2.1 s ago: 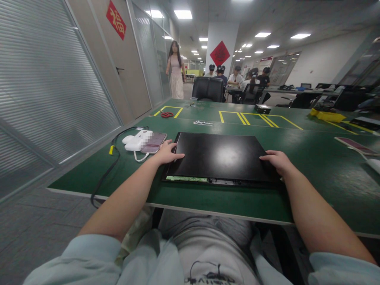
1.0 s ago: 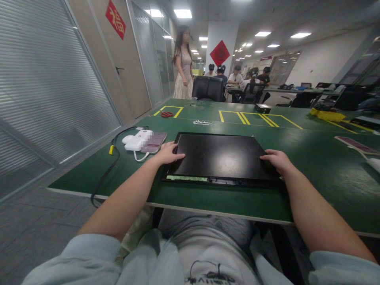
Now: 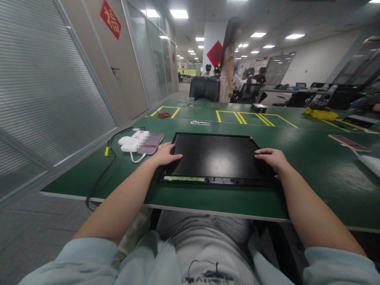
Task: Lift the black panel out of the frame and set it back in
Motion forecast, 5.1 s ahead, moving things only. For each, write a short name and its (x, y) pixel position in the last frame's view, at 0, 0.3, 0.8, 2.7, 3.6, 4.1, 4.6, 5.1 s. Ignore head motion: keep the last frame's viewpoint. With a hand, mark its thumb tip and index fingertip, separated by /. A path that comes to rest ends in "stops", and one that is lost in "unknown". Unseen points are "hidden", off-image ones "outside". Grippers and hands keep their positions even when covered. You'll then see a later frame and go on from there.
black flat panel: (216, 157) (215, 157) (215, 157) (212, 152) (214, 149) (214, 147) (215, 140) (223, 139)
left hand: (182, 155)/(177, 146) (181, 155)/(176, 143) (173, 149)/(172, 148) (177, 137)/(171, 135) (178, 140)/(176, 137) (179, 141)/(177, 133) unknown
right hand: (255, 157)/(256, 153) (259, 155)/(258, 151) (262, 157)/(261, 154) (258, 157)/(256, 155) (257, 157)/(256, 155) (258, 155)/(257, 152) (267, 140)/(259, 139) (274, 142)/(270, 133)

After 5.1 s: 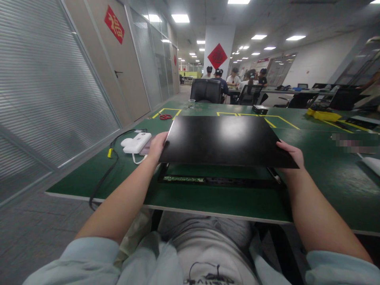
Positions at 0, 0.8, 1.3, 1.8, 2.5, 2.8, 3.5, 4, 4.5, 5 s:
black flat panel: (223, 141) (281, 139) (291, 142) (286, 144) (280, 139) (260, 139) (212, 140) (211, 147) (213, 149) (215, 150)
left hand: (171, 140)/(174, 135) (178, 150)/(178, 145) (177, 151)/(179, 147) (178, 152)/(180, 148) (178, 150)/(180, 146) (176, 142)/(175, 138) (165, 138)/(169, 131) (170, 143)/(169, 138) (171, 145)/(169, 140) (173, 146)/(171, 143)
right hand: (275, 144)/(270, 135) (297, 147)/(309, 147) (294, 150)/(309, 150) (287, 154)/(303, 155) (289, 148)/(304, 147) unknown

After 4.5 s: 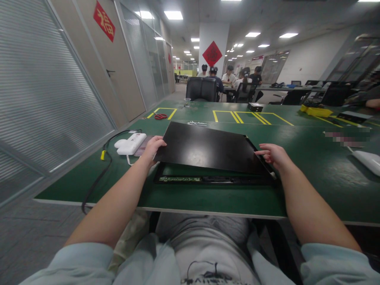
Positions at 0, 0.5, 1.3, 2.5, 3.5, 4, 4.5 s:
left hand: (166, 144)/(164, 140) (169, 146)/(167, 143) (171, 148)/(169, 145) (173, 147)/(173, 142) (172, 147)/(173, 141) (171, 145)/(171, 139) (170, 146)/(171, 143)
right hand: (260, 148)/(259, 146) (262, 148)/(261, 147) (259, 150)/(258, 149) (259, 152)/(257, 151) (258, 152)/(254, 151) stops

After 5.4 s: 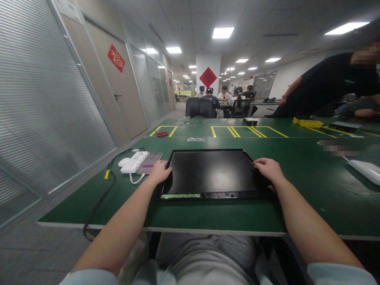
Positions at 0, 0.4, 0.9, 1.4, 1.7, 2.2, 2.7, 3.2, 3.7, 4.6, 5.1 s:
left hand: (171, 169)/(171, 164) (185, 186)/(189, 174) (187, 193)/(193, 183) (187, 193)/(194, 187) (186, 192)/(192, 190) (180, 191)/(184, 192) (178, 189)/(181, 194) (178, 189)/(180, 194) (179, 188)/(181, 192) (167, 168)/(171, 159) (168, 166)/(169, 153)

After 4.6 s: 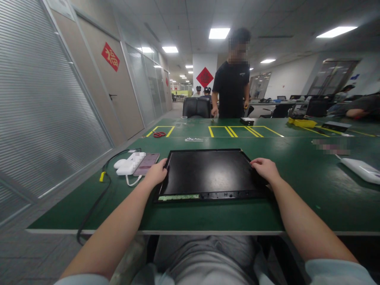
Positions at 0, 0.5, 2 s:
left hand: (165, 169)/(168, 160) (166, 167)/(167, 154) (170, 159)/(171, 156)

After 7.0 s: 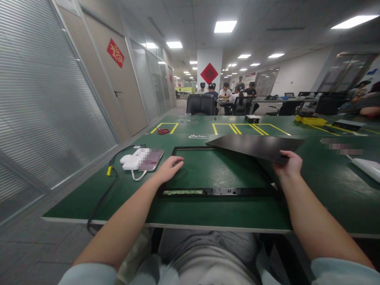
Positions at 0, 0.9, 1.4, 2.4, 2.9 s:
black flat panel: (256, 146) (215, 154) (206, 157) (213, 161) (213, 163)
left hand: (183, 163)/(184, 161) (170, 154)/(172, 151) (167, 153)/(171, 147) (174, 158)/(174, 154) (176, 160)/(178, 157)

